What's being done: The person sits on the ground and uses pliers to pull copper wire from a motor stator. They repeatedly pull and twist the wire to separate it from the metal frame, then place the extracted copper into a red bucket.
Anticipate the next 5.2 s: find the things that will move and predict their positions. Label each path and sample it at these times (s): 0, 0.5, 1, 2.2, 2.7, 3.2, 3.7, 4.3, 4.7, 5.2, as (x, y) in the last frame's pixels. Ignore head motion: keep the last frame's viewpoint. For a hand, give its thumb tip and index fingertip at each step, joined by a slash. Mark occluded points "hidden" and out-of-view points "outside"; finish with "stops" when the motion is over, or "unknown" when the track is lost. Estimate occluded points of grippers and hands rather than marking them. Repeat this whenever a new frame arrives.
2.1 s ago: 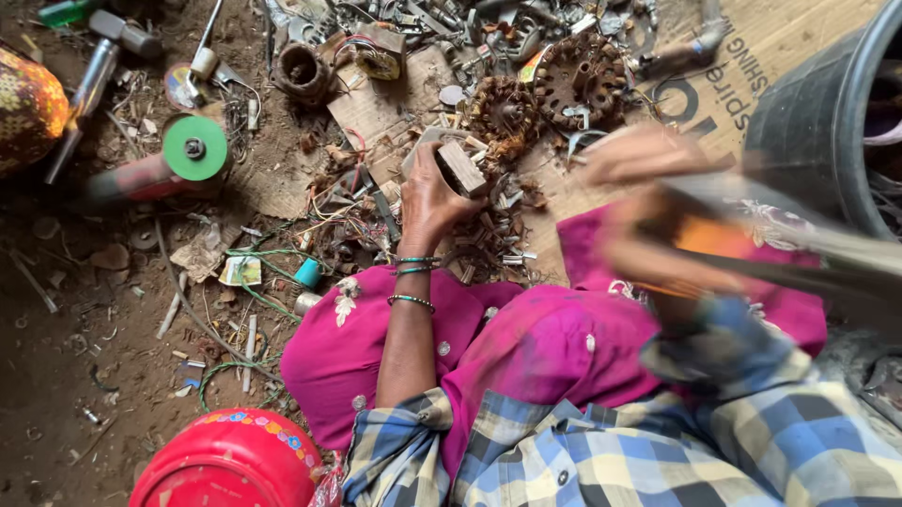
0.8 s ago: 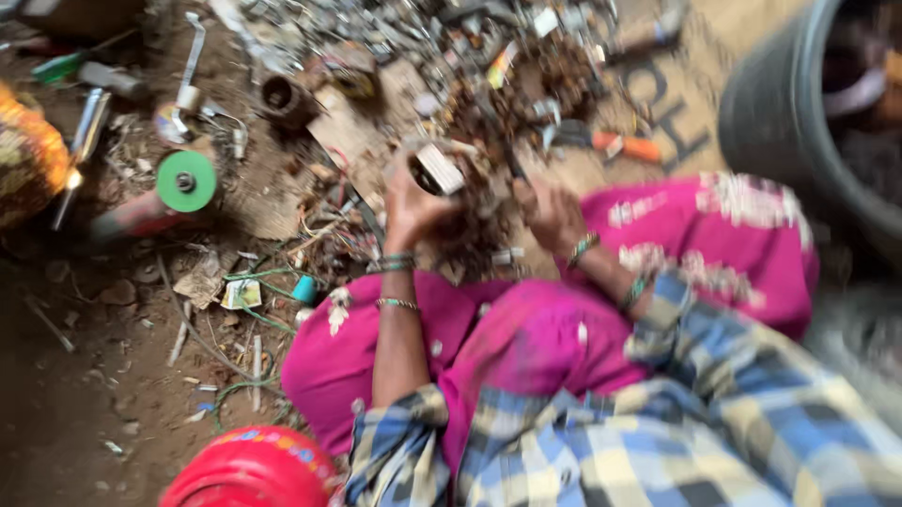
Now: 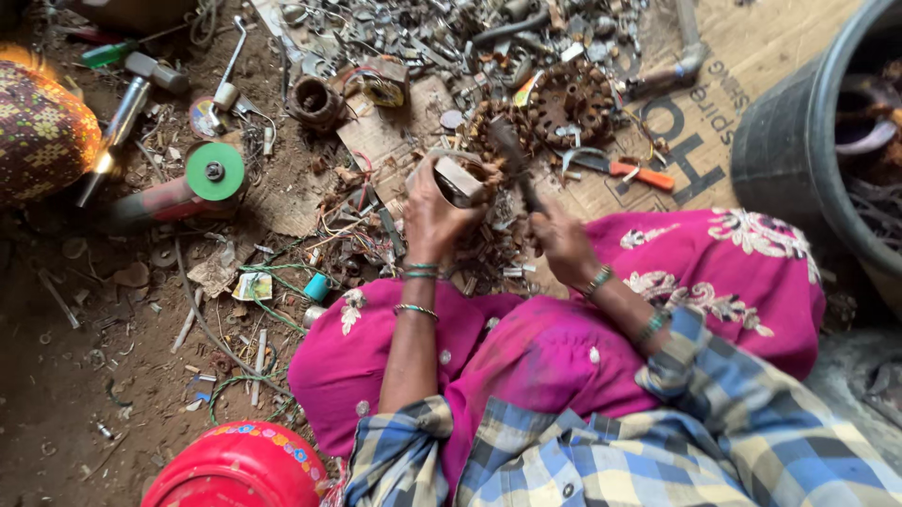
square metal motor stator: (457, 180) (478, 175) (469, 172) (448, 150) (461, 156) (466, 171) (469, 173) (466, 174) (464, 164) (448, 163)
metal pliers: (519, 172) (507, 169) (509, 176) (541, 159) (525, 172) (534, 161) (809, 239) (847, 246) (567, 113) (587, 159)
left hand: (488, 203)/(435, 149) (490, 200)/(441, 158) (491, 203)/(438, 165) (474, 187)/(434, 130) (460, 192)/(450, 120) (498, 199)/(449, 146) (496, 204)/(463, 152) (495, 201)/(457, 144) (490, 205)/(451, 142) (482, 182)/(435, 145)
right hand: (535, 206)/(534, 205) (515, 191)/(517, 197) (514, 193)/(518, 211) (554, 191)/(534, 214) (541, 197)/(530, 222) (539, 207)/(535, 199) (694, 277)/(656, 185) (686, 205)/(646, 158) (571, 165)/(554, 172) (587, 203)/(572, 205)

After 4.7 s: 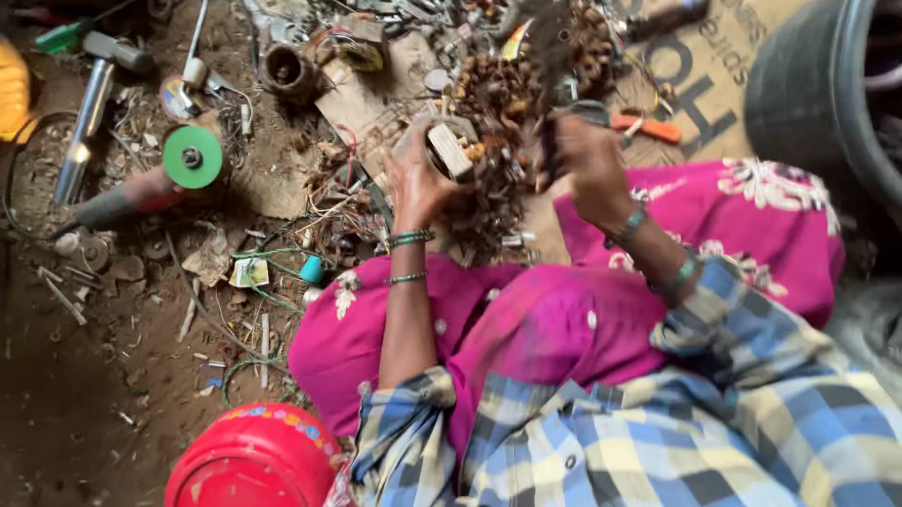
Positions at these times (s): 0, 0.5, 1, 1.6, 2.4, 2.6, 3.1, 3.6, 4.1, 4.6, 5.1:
square metal motor stator: (448, 151) (432, 151) (363, 193) (408, 202) (430, 184) (431, 184) (420, 177) (402, 180) (403, 178) (416, 189) (431, 196)
metal pliers: (550, 92) (574, 139) (569, 135) hidden hidden hidden (552, 169) (552, 169) (558, 155) (586, 172) (530, 271)
orange-handled curved knife: (626, 123) (626, 123) (626, 123) (626, 123) (626, 123) (626, 123) (586, 150) (617, 134) (601, 138) stops
left hand: (478, 192)/(433, 129) (468, 168)/(418, 133) (308, 205)/(349, 150) (333, 201)/(397, 137) (417, 185)/(440, 133) (420, 184)/(424, 136) (385, 176)/(396, 136) (353, 170)/(373, 143) (348, 174)/(374, 138) (363, 199)/(398, 137) (403, 208)/(442, 148)
right hand: (556, 146)/(539, 154) (576, 185)/(562, 187) (552, 197)/(586, 182) (462, 241)/(478, 176) (468, 209)/(469, 193) (462, 212)/(466, 197) (567, 138)/(572, 126) (616, 164)/(635, 136) (562, 189)/(586, 185) (608, 196)/(604, 211) (580, 314)/(570, 311)

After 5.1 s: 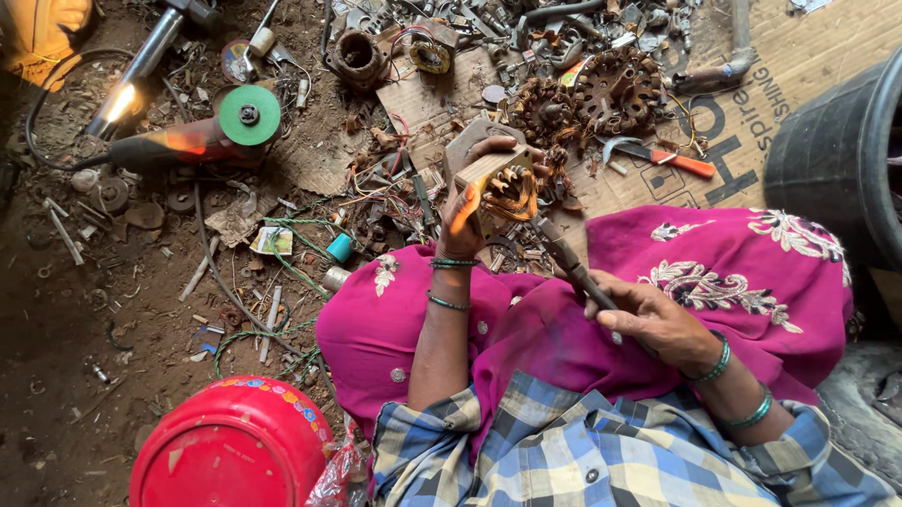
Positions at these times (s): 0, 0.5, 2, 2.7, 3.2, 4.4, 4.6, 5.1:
square metal motor stator: (496, 180) (502, 180) (483, 187) (496, 178) (473, 173) (493, 183) (499, 187) (534, 215)
metal pliers: (575, 268) (580, 267) (548, 240) (538, 239) (548, 268) (596, 271) (594, 272) (600, 286)
left hand: (472, 185)/(512, 138) (493, 206)/(518, 146) (443, 179)/(471, 144) (457, 170)/(478, 146) (446, 180)/(441, 148) (503, 217)/(503, 160) (510, 221)/(517, 162) (541, 245)/(554, 190)
right hand: (603, 321)/(590, 319) (615, 317)/(587, 286) (558, 266)/(562, 247) (547, 289)/(542, 262) (577, 309)/(556, 269) (645, 322)/(605, 284) (639, 317)/(607, 285) (631, 313)/(607, 301)

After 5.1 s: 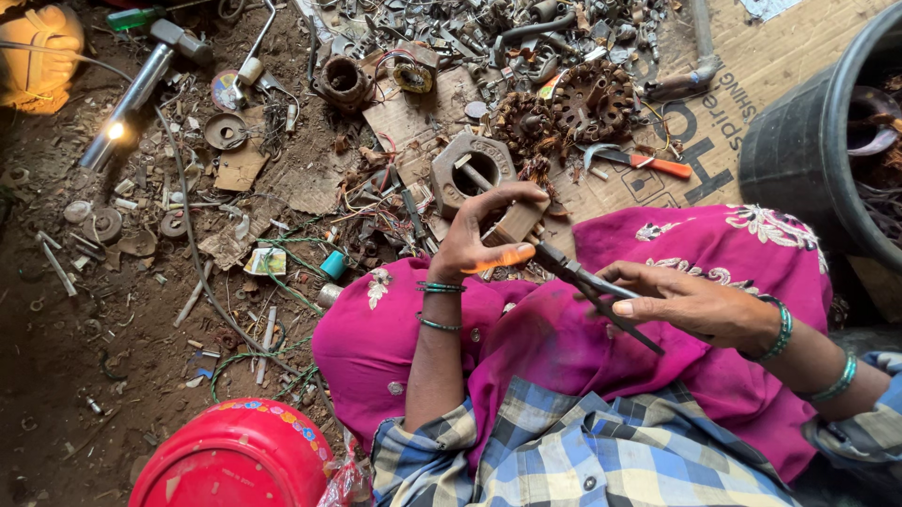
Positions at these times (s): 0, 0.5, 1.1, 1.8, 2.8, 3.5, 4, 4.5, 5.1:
square metal motor stator: (519, 221) (468, 197) (468, 198) (456, 195) (484, 189) (485, 193) (491, 192) (467, 200) (502, 208)
metal pliers: (585, 282) (519, 224) (509, 222) (516, 223) (599, 216) hidden hidden (650, 289) (650, 289)
copper wire bundle: hidden hidden hidden hidden hidden (512, 202) (522, 218) (600, 167) (530, 197)
left hand: (528, 249)/(536, 197) (436, 184)/(445, 168) (446, 185)/(446, 161) (438, 178)/(433, 158) (472, 183)/(478, 160) (502, 186)/(496, 163) (501, 190)/(494, 162) (453, 178)/(470, 155) (511, 198)/(515, 187)
right hand: (617, 310)/(593, 302) (534, 258)/(546, 225) (537, 300)/(508, 272) (551, 291)/(531, 278) (579, 236)/(584, 205) (519, 216)/(518, 217) (540, 229)/(534, 230) (618, 176)/(605, 197) (538, 210)/(542, 200)

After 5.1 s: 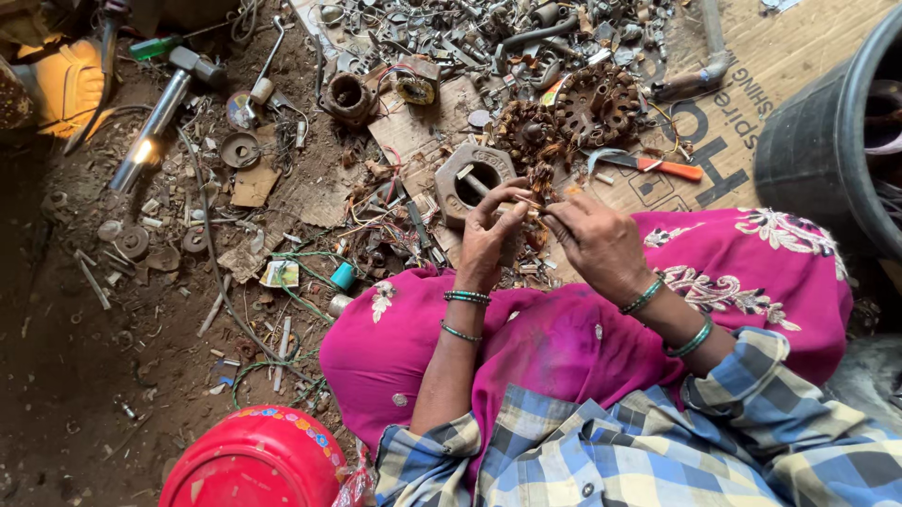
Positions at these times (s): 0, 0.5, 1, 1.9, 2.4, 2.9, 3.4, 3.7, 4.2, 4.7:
square metal motor stator: (510, 218) (517, 214) (503, 212) (453, 199) (471, 187) (479, 192) stops
copper wire bundle: (538, 207) (542, 215) (539, 189) (537, 210) (534, 198) (524, 199) (525, 221) (588, 169) (547, 207) hidden
copper wire strands: hidden hidden hidden (458, 205) (467, 202) (479, 198) stops
left hand: (519, 208)/(523, 196) (526, 218)/(528, 204) (512, 201)/(509, 196) (423, 182)/(419, 169) (486, 194)/(483, 182) (517, 209)/(522, 196) (499, 204)/(498, 196) (479, 196)/(479, 181) (510, 210)/(510, 204) (460, 195)/(417, 156)
right hand: (546, 221)/(551, 210) (549, 222)/(542, 243) (548, 207)/(554, 198) (552, 222)/(547, 228) (542, 214)/(544, 207) (535, 214)/(533, 203) (548, 208)/(545, 222) (616, 181)/(607, 205) (579, 218)/(569, 234) (695, 183)/(684, 160)

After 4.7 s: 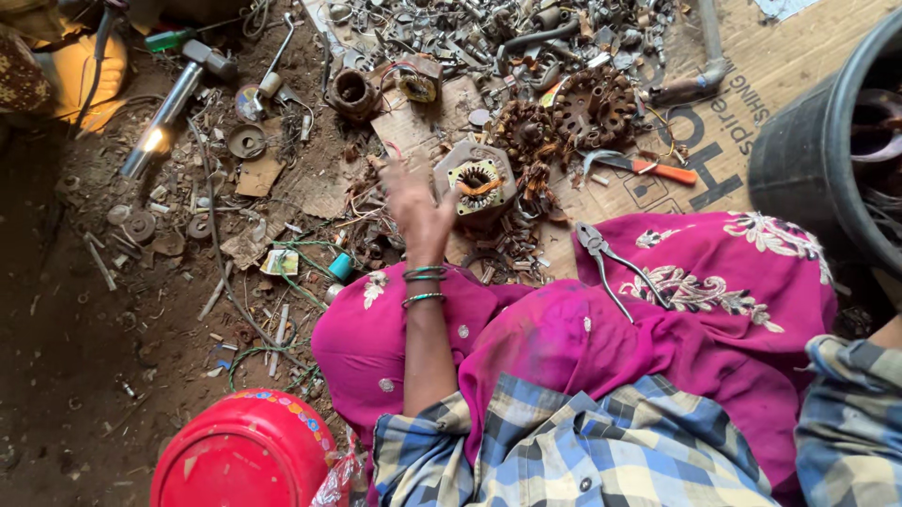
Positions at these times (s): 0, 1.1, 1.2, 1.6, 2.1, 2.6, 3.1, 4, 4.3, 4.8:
square metal motor stator: (475, 186) (465, 186) (468, 184) (494, 186) (472, 201) (482, 207) (490, 221) (485, 218) (444, 213) (387, 225)
copper wire strands: (481, 187) (476, 154) (475, 152) (531, 142) (510, 171) (507, 189) (519, 187) (578, 169) (602, 162) (598, 193)
left hand: (458, 191)/(416, 151) (467, 233)/(424, 170) (475, 224)/(440, 158) (520, 211)/(477, 158) (453, 196)/(459, 154) (477, 178)/(480, 166) (474, 191)/(492, 174) (454, 187)/(473, 179) (396, 197)/(416, 174) (324, 224)/(371, 182)
right hand: (681, 182)/(672, 160) (467, 173)/(478, 161) (465, 172)/(476, 158) (541, 149)/(524, 152) (516, 167)/(500, 168) (516, 175)/(505, 197) (526, 174)/(515, 184) (522, 197)/(517, 210) (670, 112)/(655, 139) (644, 171)/(640, 184)

